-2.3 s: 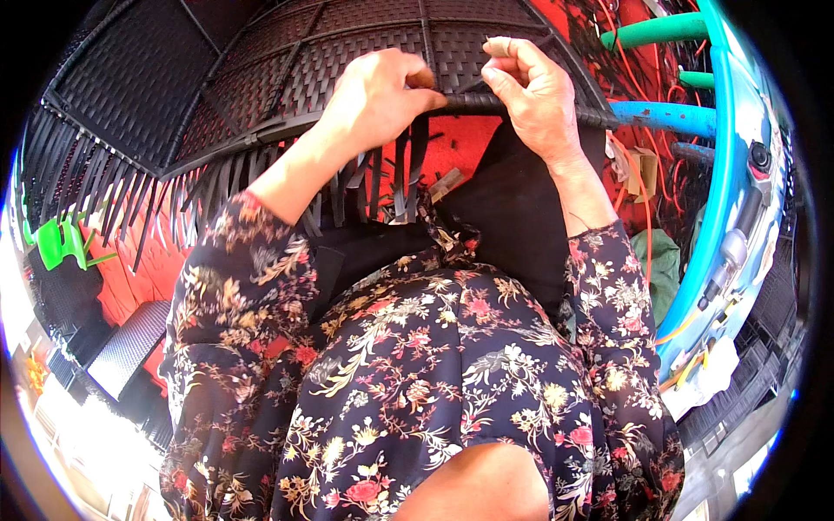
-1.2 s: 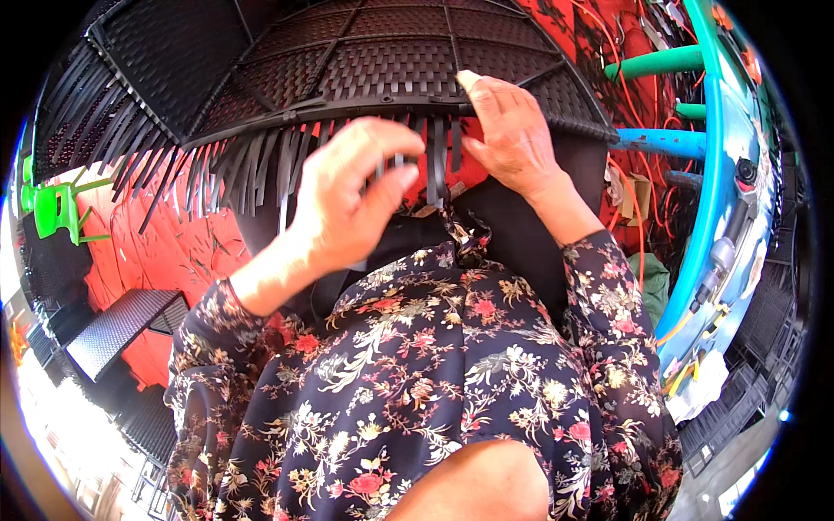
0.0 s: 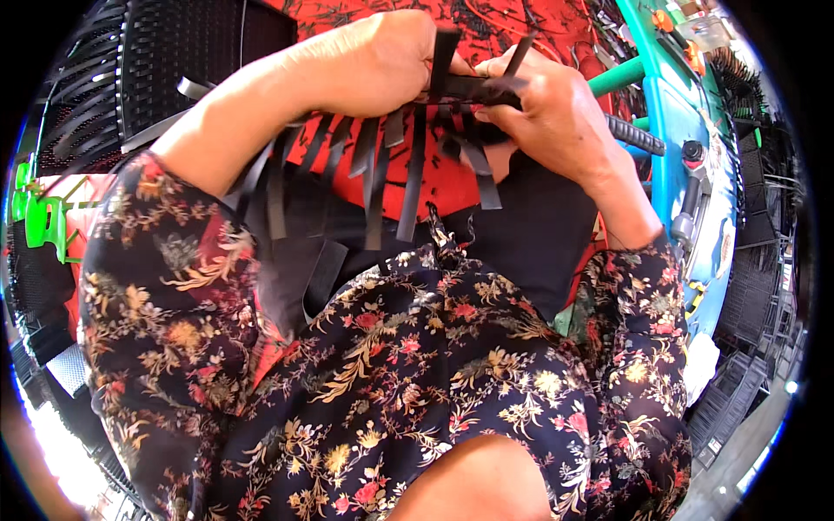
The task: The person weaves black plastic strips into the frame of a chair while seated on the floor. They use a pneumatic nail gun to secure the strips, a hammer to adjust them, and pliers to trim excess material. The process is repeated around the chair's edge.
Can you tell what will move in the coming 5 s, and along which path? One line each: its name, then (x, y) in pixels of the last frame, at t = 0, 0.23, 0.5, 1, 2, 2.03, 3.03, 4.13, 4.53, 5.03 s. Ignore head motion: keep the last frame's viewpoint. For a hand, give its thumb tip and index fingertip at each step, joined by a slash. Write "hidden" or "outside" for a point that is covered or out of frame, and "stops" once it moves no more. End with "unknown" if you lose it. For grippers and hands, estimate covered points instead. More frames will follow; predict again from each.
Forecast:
black woven chair frame: (228, 72) (220, 35) (242, 22) (261, 39) (271, 105) (269, 108) (325, 129) (318, 128) (333, 119) (334, 111)
black plastic strip: (516, 59) (512, 7) (493, 2) (521, 11) (509, 93) (502, 90) (519, 131) (500, 122) (479, 133) (482, 123)
left hand: (426, 92)/(464, 88) (426, 26)/(441, 34) (338, 188)/(397, 148) (478, 69)/(469, 39) (487, 136)/(458, 118) (486, 137)/(457, 120) (470, 211)/(477, 174) (485, 195)/(482, 162) (467, 187)/(484, 159) (463, 188)/(485, 165)
right hand: (481, 108)/(484, 75) (491, 60)/(481, 24) (480, 34)/(485, 33) (499, 33)/(497, 31) (505, 35)/(518, 59) (498, 32)/(517, 56) (513, 101)/(507, 122) (487, 72)/(510, 93) (456, 106)/(490, 114) (479, 125)/(456, 84)

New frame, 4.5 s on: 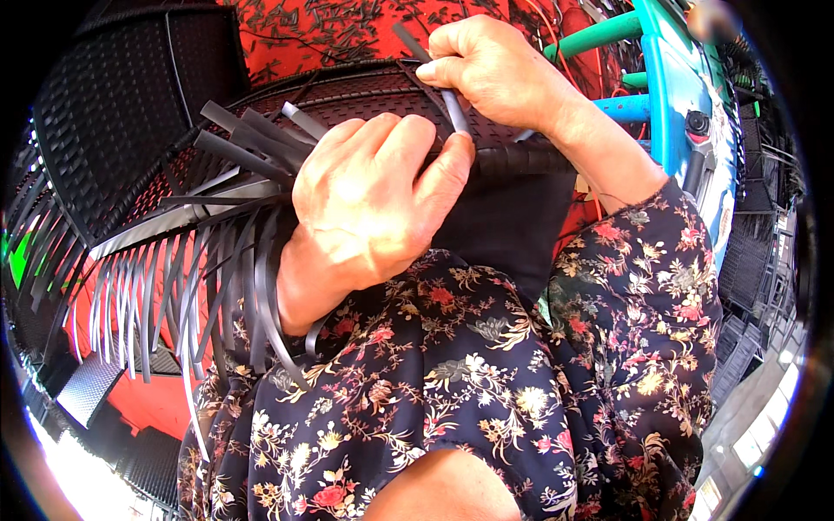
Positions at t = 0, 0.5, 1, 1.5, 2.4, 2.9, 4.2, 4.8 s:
black woven chair frame: (261, 117) (258, 109) (249, 122) (168, 93) (156, 108) (149, 80) (156, 69) (182, 58)
black plastic strip: (450, 102) (448, 93) (447, 96) (447, 76) (448, 41) hidden hidden hidden
left hand: (434, 173)/(451, 140) (428, 177)/(452, 148) (413, 161)/(447, 136) (392, 80)/(443, 43) (403, 94)/(461, 65) (407, 40)/(446, 17) (433, 10)/outside (442, 11)/outside
right hand: (419, 71)/(462, 78) (444, 97)/(411, 48) (447, 72)/(454, 62) (434, 30)/(406, 12) (451, 45)/(388, 24) (504, 7)/outside outside outside

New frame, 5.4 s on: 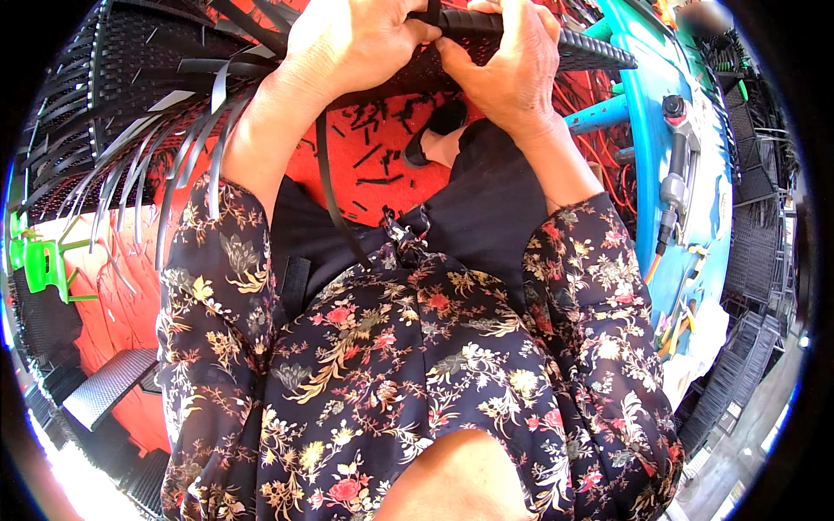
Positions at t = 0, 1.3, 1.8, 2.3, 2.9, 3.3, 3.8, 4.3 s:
black woven chair frame: (248, 65) (242, 85) (227, 75) (215, 69) (213, 80) (223, 76) (342, 77) (327, 76)
black plastic strip: (433, 10) hidden hidden outside outside (439, 1) hidden hidden
left hand: (424, 30)/(407, 22) (415, 27)/(413, 26) (417, 2)/(409, 4) (417, 4)/(401, 6) (412, 24)/(408, 23) (429, 22)/(421, 27) (410, 26)/(379, 24) (389, 31)/(361, 23)
right hand: (455, 40)/outside (445, 40)/(460, 31) (455, 31)/(462, 3) (449, 29)/outside (436, 34)/(441, 15) (458, 43)/(454, 12) (444, 64)/(460, 14) (663, 123)/(679, 122)

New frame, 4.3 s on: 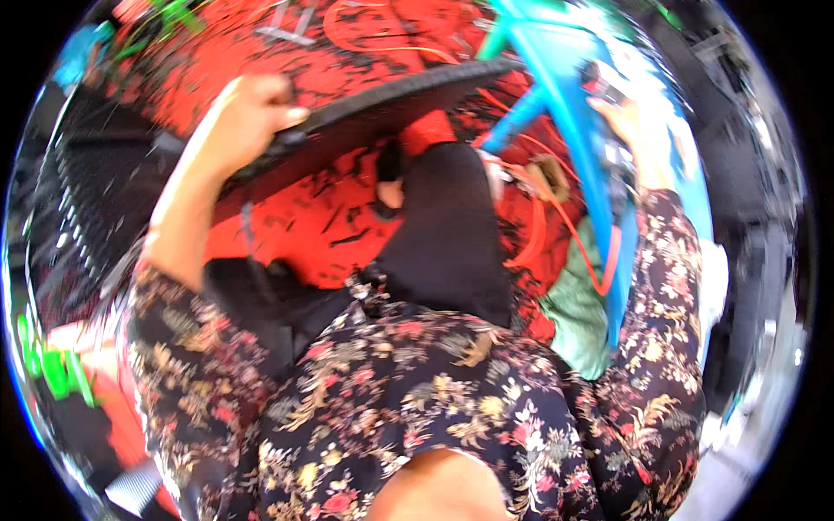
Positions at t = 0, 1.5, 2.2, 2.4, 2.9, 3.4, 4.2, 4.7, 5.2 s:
black woven chair frame: (261, 169) (180, 212) (179, 204) (184, 189) (303, 146) (259, 160) (231, 167) (157, 194) (161, 196)
gray pneumatic nail gun: (612, 124) (346, 185) (353, 193) (381, 178) (607, 109) (604, 99) stops
yellow-handled pliers: (672, 193) (672, 193) (672, 193) (672, 193) (672, 193) (672, 193) (672, 193) (339, 66) (330, 60)
black plastic strip: hidden hidden hidden hidden (298, 76) (224, 101) (250, 71) (264, 63) (256, 58)
left hand: (299, 117)/(276, 116) (351, 95)/(346, 97) (355, 89)/(345, 87) (357, 84)/(341, 82) (311, 98)/(288, 99) (238, 123)/(230, 121) (252, 85)/(245, 94) (264, 81)/(244, 81) (263, 74)/(236, 83)
right hand: (589, 103)/(607, 95) (453, 219)/(458, 202) (448, 201)/(440, 174) (476, 167)/(475, 163) (591, 114)/(608, 106) (665, 149)/(683, 150) (685, 193)/(696, 180) (388, 76)/(381, 22) (387, 57)/(384, 27)

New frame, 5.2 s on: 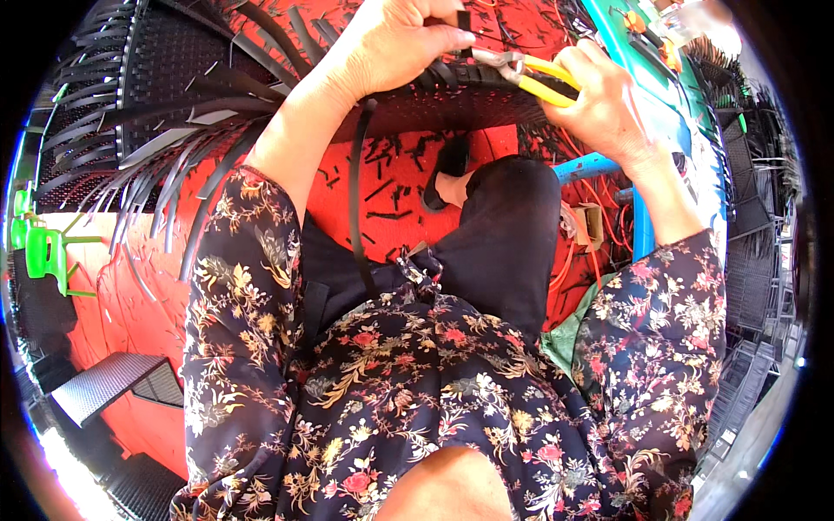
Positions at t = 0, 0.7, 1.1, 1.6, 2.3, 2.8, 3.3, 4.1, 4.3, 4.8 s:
black woven chair frame: (274, 98) (280, 99) (264, 103) (276, 105) (268, 116) (263, 118) (270, 101) (261, 92) stops
yellow-handled pliers: (524, 70) (675, 314) stops
black plastic strip: hidden (443, 69) (460, 64) (520, 44) (553, 64) (460, 66) (455, 58) (466, 65) (466, 68) (469, 78)
left hand: (460, 44)/(433, 35) outside outside (473, 85)/(474, 64) (465, 126)/(444, 107) (464, 124)/(471, 101) (454, 108)/(484, 84) (442, 96)/(478, 83) (442, 95)/(487, 82) (445, 97)/(479, 81)
right hand: (548, 90)/(559, 65) (668, 244)/(680, 226) (472, 92)/(476, 66) (502, 56)/(500, 48) (543, 66)/(530, 97) (428, 26)/(455, 37) (465, 69)/(438, 33) (463, 82)/(446, 74) stops

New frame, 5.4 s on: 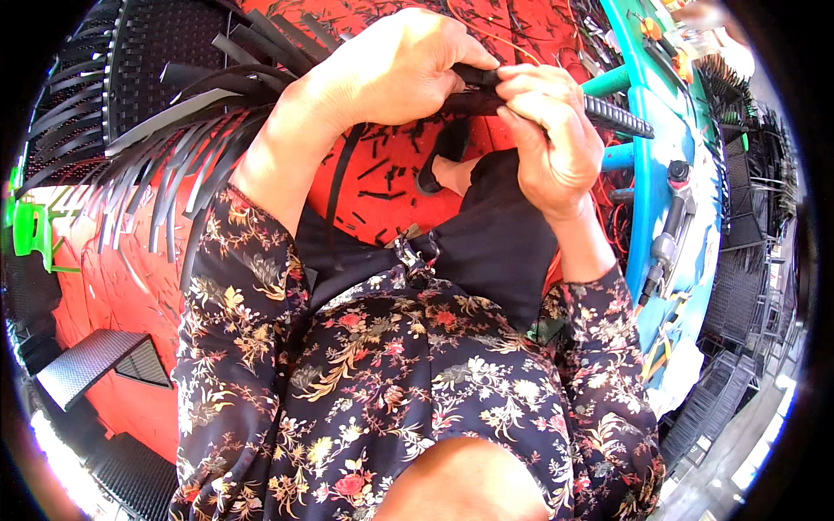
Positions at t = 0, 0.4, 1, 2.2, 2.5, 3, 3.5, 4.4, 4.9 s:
black woven chair frame: (248, 85) (240, 89) (249, 80) (280, 51) (278, 47) (288, 36) (410, 74) (277, 79) (257, 77)
gray pneumatic nail gun: (675, 211) (675, 211) (675, 211) (675, 211) (675, 211) (675, 211) (675, 211) (699, 228) (481, 160)
left hand: (451, 77)/(481, 60) (456, 86)/(467, 68) (466, 89)/(452, 73) (456, 45)/(453, 30) (461, 41)/(462, 25) (465, 34)/(464, 15) (443, 28)/(443, 13) (465, 78)/(460, 64) (467, 80)/(453, 69)
right hand: (496, 106)/(509, 101) (530, 84)/(530, 88) (460, 24)/(464, 28) (510, 55)/(517, 28) (514, 39)/(508, 21) (512, 21)/(508, 17) (643, 190)/(656, 180) (681, 237)/(685, 231) (605, 280)/(594, 194)

